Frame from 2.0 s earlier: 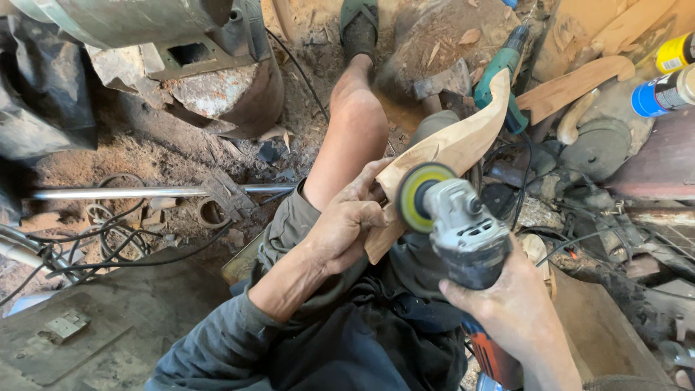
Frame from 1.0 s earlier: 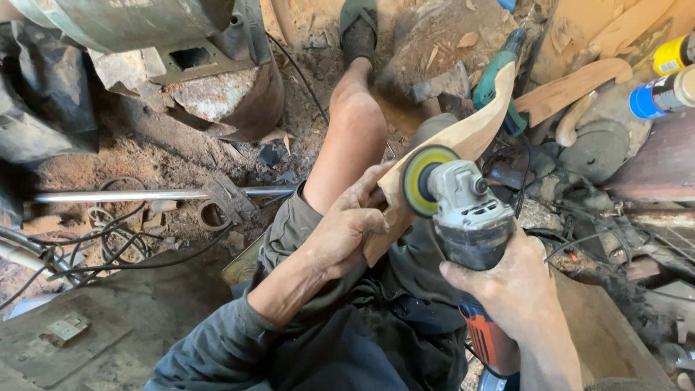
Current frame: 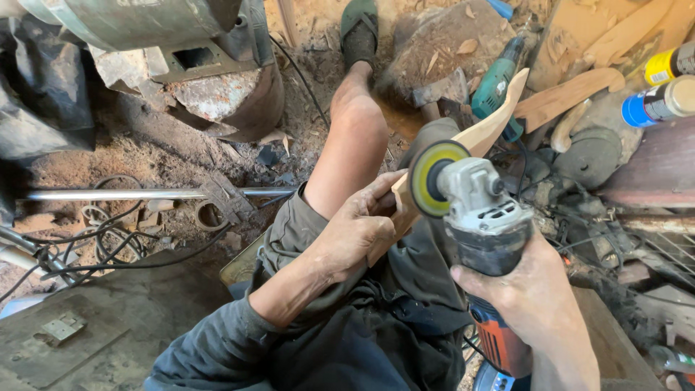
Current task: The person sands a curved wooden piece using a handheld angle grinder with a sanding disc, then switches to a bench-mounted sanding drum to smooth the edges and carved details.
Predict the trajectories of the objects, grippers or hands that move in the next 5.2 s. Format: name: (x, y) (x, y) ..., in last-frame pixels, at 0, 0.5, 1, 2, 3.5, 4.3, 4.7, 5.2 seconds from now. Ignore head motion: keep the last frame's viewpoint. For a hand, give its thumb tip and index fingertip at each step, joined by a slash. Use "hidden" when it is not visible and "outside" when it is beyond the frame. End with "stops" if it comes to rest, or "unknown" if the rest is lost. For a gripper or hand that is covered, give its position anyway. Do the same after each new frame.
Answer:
curved wooden piece: (463, 143) (457, 142) (460, 139) (449, 148) (444, 143) (445, 147) (430, 148) (379, 187)
orange and black angle grinder: (489, 245) (503, 240) (502, 239) (470, 250) (459, 253) (512, 250) (679, 254) outside
left hand: (390, 239)/(419, 177) (391, 238)/(416, 173) (394, 235)/(418, 171) (380, 194)/(403, 148) (341, 146)/(397, 144) (353, 153)/(400, 151) (369, 194)/(376, 153) (529, 353)/(590, 336)
right hand: (459, 274)/(482, 228) (462, 266)/(488, 226) (460, 265)/(487, 223) (445, 279)/(463, 243) (438, 279)/(475, 237) (459, 277)/(501, 236) (539, 255)/(557, 235) (627, 255)/(591, 239)

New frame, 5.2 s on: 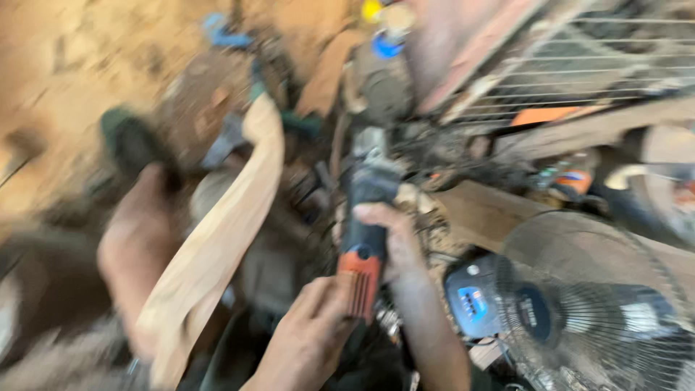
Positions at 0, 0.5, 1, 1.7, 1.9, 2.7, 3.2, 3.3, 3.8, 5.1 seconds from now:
curved wooden piece: (215, 248) (215, 248) (239, 235) (226, 242) (200, 238) (233, 226) (234, 205) (235, 197) (254, 196) (227, 183)
orange and black angle grinder: (367, 223) (494, 136) (417, 123) (386, 129) (385, 133) (392, 145) stops
black power cord with plug: hidden hidden (441, 213) (441, 213) (441, 213) (441, 213) (450, 199) (443, 203) (420, 205) (448, 191)
left hand: (346, 328)/(357, 291) (423, 267)/(410, 227) (314, 199)/(266, 123) (314, 193)/(284, 127) (306, 189)/(274, 125) (310, 178)/(301, 106) (317, 173)/(308, 102) (317, 171)/(310, 100) (333, 169)/(330, 100) (326, 174)/(320, 117)
right hand: (359, 207)/(342, 207) (390, 197)/(392, 186) (380, 177)/(382, 180) (350, 187)/(366, 174) (350, 191)/(367, 175) (479, 175)/(496, 171) (448, 212)/(450, 214) (432, 224)/(436, 222) (406, 235)/(417, 213) (436, 225)/(432, 214)

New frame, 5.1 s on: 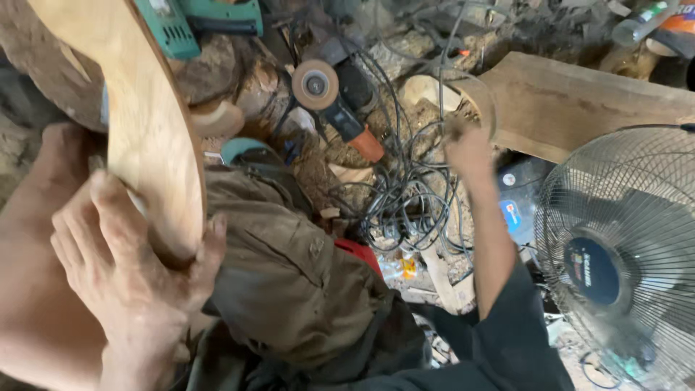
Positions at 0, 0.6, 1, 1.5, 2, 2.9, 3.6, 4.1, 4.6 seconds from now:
curved wooden piece: (157, 168) (137, 144) (112, 142) (115, 160) (103, 166) (99, 164) (95, 169) (111, 170) (110, 161)
black power cord with plug: (451, 136) (444, 151) (444, 186) (439, 190) (423, 183) (445, 178) (415, 201) stops
left hand: (207, 229)/(108, 198) (175, 215)/(81, 182) (164, 213)/(58, 181) (163, 222)/(58, 199) (156, 223)/(48, 209) (157, 221)/(42, 211) (159, 219)/(46, 212) (165, 218)/(57, 211) (170, 215)/(55, 200)
right hand: (455, 143)/(450, 126) (428, 157)/(437, 151) (433, 188)/(436, 183) (425, 190)/(425, 187) (410, 186)/(411, 181) (429, 187)/(426, 181) (400, 210)/(409, 196) (411, 198)/(411, 199) (416, 205)/(416, 199)

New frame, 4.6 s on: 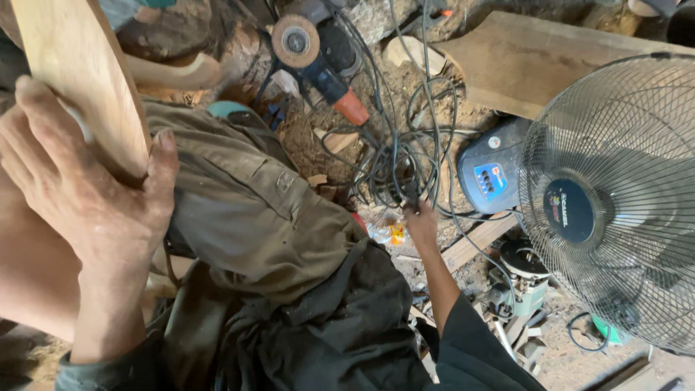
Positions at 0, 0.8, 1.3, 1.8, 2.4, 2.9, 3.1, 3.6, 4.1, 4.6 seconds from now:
curved wooden piece: (96, 98) (109, 106) (127, 116) (153, 100) (150, 109) (140, 116) (217, 132) (327, 150) (325, 146) (320, 162)
black power cord with plug: (412, 198) (435, 193) (424, 187) (470, 169) (448, 214) (445, 199) (441, 199) (446, 197) (453, 197) (442, 204)
left hand: (152, 166)/(36, 119) (162, 165)/(55, 116) (174, 173)/(71, 131) (198, 173)/(101, 126) (197, 167)/(91, 125) (197, 173)/(84, 134) (251, 187)/(165, 129) (335, 199)/(293, 128) (328, 208)/(288, 137) (327, 216)/(283, 148)
right hand: (410, 208)/(410, 203) (426, 191)/(432, 190) (415, 197)/(420, 194) (461, 186)/(462, 185) (443, 220)/(447, 212) (444, 210)/(442, 203) (440, 210)/(440, 203) (441, 199)/(445, 191) (452, 203)/(458, 189) (441, 212)/(442, 204)

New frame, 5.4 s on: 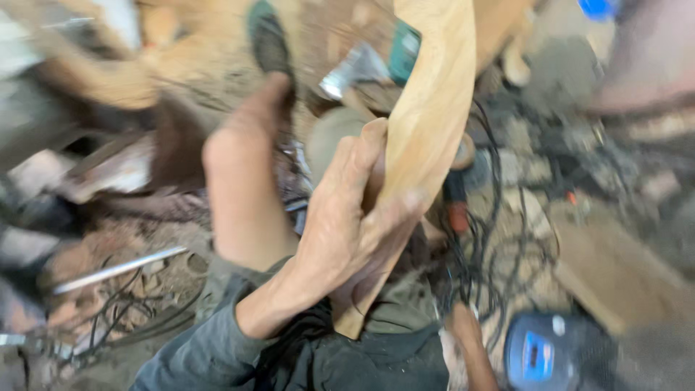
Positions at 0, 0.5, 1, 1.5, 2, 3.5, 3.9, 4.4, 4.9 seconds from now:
curved wooden piece: (418, 163) (159, 212) (99, 212) (37, 211) (75, 200) (56, 221) (65, 222) (65, 225) (90, 213)
left hand: (414, 201)/(387, 128) (119, 200)/(144, 167) (6, 227)/(33, 211) outside (3, 218)/(14, 200) (3, 249)/(30, 207) (3, 248)/(30, 208) (0, 252)/(26, 211) (59, 203)/(71, 200)
right hand: (450, 312)/(454, 308) (386, 256)/(375, 228) (214, 266)/(211, 237) (137, 234)/(137, 222) (169, 223)/(173, 208) (113, 233)/(119, 209) (123, 233)/(137, 210) (126, 234)/(140, 217) (174, 158)/(204, 133)

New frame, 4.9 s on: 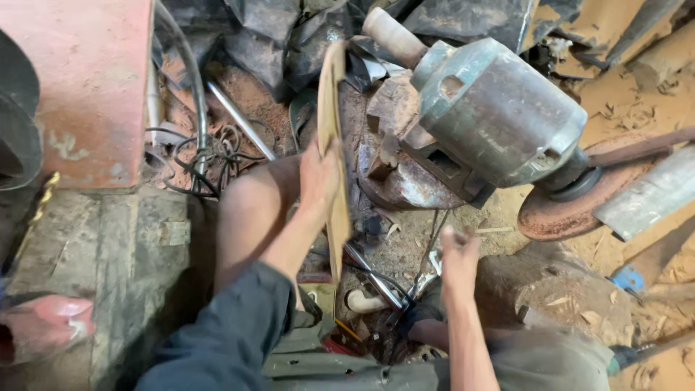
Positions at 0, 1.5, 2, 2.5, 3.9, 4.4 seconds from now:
curved wooden piece: (335, 163) (305, 132) (337, 198) (342, 194) (377, 156) (375, 167)
bench motor with sanding drum: (500, 114) (477, 79) (514, 87) (518, 94) (506, 100) (506, 100)
left hand: (335, 134)/(334, 132) (307, 100)/(308, 104) (296, 141)/(344, 156) (294, 138)/(348, 149) (346, 120)/(354, 123) (340, 127)/(353, 126)
right hand: (440, 224)/(459, 222) (457, 161)/(467, 142) (463, 162)/(483, 142) (461, 171)/(479, 140) (381, 216)/(380, 182) (383, 209)/(377, 195)

